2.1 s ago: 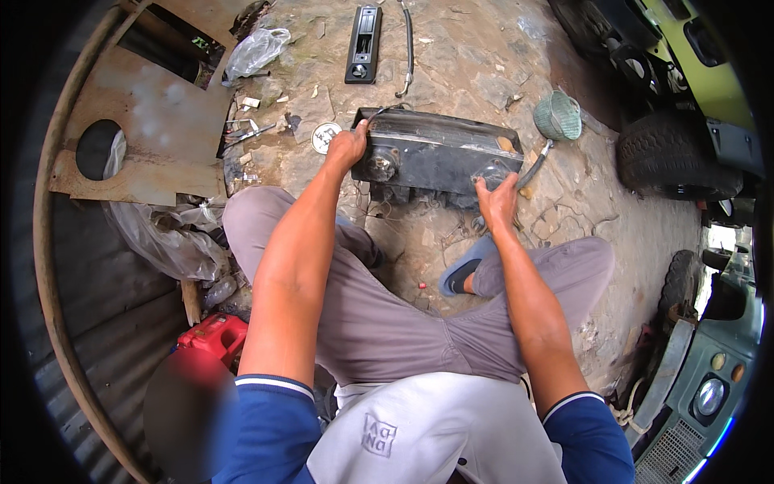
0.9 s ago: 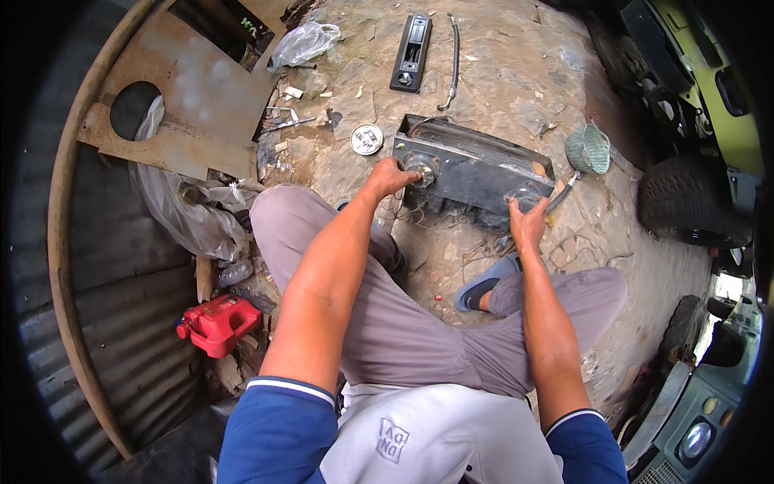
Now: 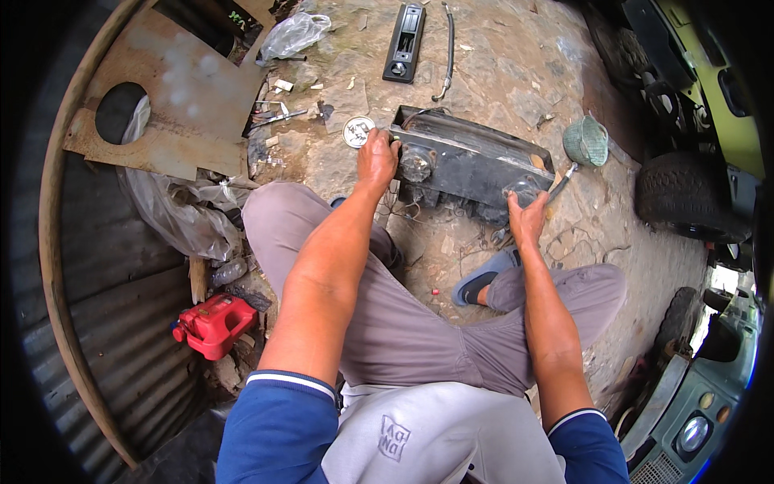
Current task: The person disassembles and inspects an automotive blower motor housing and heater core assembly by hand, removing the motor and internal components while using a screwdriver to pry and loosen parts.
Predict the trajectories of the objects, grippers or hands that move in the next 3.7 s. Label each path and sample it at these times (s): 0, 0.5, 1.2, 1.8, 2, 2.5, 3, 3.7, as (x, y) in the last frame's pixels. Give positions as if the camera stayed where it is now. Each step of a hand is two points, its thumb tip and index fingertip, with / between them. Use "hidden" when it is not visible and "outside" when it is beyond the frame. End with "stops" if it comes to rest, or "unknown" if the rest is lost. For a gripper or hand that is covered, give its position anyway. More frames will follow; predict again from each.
black blower motor and heater housing: (469, 166) (467, 163) (472, 162) (466, 141) (461, 140) stops
left hand: (398, 143)/(390, 141) (383, 131)/(372, 138) (415, 136)/(389, 117) (398, 132)/(401, 123) (399, 101)/(396, 87) (398, 76)/(387, 63) (399, 71)/(381, 57) (354, 84)/(342, 63)
right hand: (513, 194)/(537, 193) (512, 193)/(535, 193) (515, 181)/(537, 180) (510, 133)/(533, 131) (507, 125)/(530, 124) (511, 127)/(536, 128) (464, 181)/(469, 182) (468, 224)/(470, 226)

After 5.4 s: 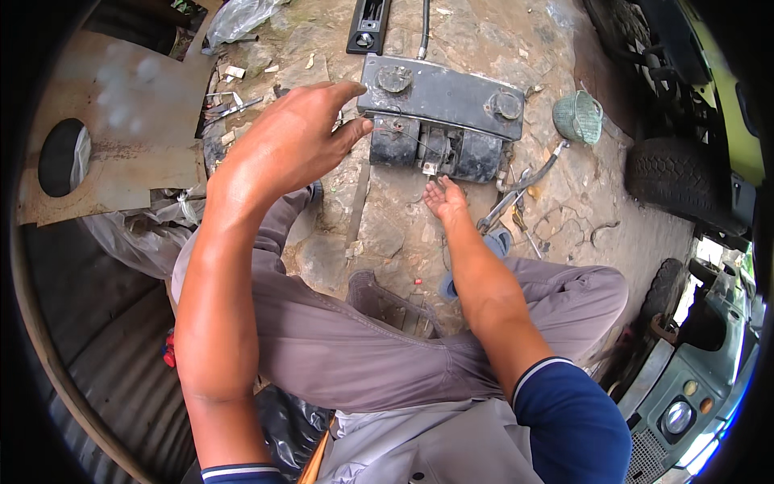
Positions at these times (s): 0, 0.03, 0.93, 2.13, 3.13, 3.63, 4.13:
left hand: (368, 121)/(354, 92) (369, 121)/(356, 92) (382, 129)/(372, 97) (416, 106)/(417, 77) (447, 104)/(442, 79) (442, 110)/(440, 81) (438, 103)/(441, 80)
right hand: (442, 177)/(437, 177) (442, 176)/(437, 177) (425, 158)/(431, 161) (457, 153)/(501, 156) (454, 158)/(497, 154) (446, 167)/(485, 156) (447, 166)/(485, 155)

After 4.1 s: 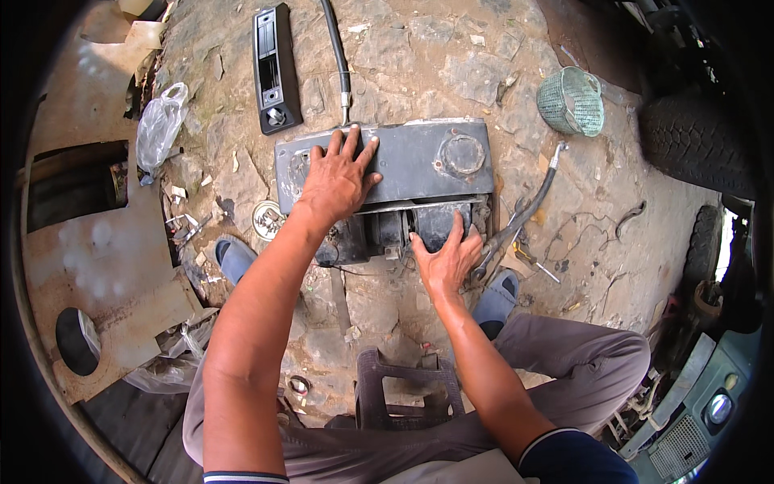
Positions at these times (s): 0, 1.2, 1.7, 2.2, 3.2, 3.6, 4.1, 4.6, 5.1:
black blower motor and heater housing: (385, 190) (384, 199) (391, 198) (403, 193) (400, 194) (400, 190) (400, 188) (399, 198) (406, 212)
black rubber hose with metal fittings: (527, 212) (527, 212) (527, 212) (527, 212) (527, 212) (527, 212) (527, 212) (547, 210) hidden
left hand: (377, 176)/(373, 140) (315, 268)/(303, 259) (370, 250)/(302, 236) (364, 250)/(296, 236) (366, 248)/(298, 234) (364, 250)/(295, 233) (360, 244)/(293, 225) (363, 234)/(291, 208) (351, 189)/(290, 183)
right hand: (416, 240)/(458, 213) (415, 236)/(460, 209) (471, 232)/(487, 217) (465, 201)/(480, 198) (464, 196)/(477, 194) (460, 197)/(472, 199) (464, 193)/(474, 193) (473, 193)/(486, 188) (496, 142)/(512, 150)

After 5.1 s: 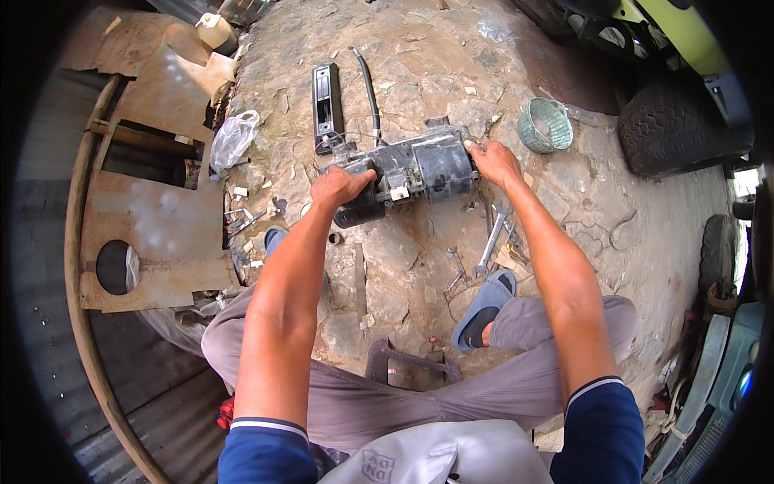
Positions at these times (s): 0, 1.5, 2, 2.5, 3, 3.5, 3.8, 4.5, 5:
black blower motor and heater housing: (402, 173) (400, 171) (397, 166) (396, 159) (393, 156) (398, 158) (397, 160) (395, 155) (395, 153)
left hand: (373, 175)/(333, 176) (397, 161)/(370, 143) (390, 141)/(368, 130) (392, 124)/(364, 130) (390, 116)/(366, 120) (384, 118)/(366, 119) (389, 116)/(367, 121) (385, 111)/(370, 117) (380, 107)/(369, 117)
right hand: (467, 144)/(485, 155) (459, 108)/(478, 127) (475, 177)/(483, 185) (482, 247)/(493, 249) (489, 246)/(503, 248) (484, 246)/(498, 252) (497, 251)/(508, 256) (485, 264)/(504, 262) (501, 254)/(512, 256)

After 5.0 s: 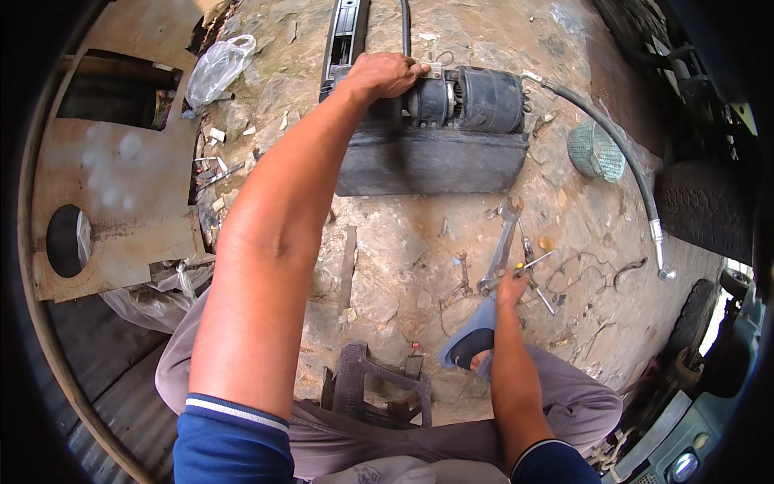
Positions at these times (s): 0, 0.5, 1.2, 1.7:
black blower motor and heater housing: (429, 131) (429, 135) (430, 144) (430, 154)
long screwdriver with dark handle: (525, 266) (499, 248) (456, 254) (453, 257)
left hand: (427, 66)/(404, 74) (419, 68)/(391, 77) (414, 101)/(407, 94) (412, 163)/(408, 87)
right hand: (508, 267)/(518, 270) (471, 257)/(475, 253) (439, 264)/(447, 251) (449, 262)/(455, 252)

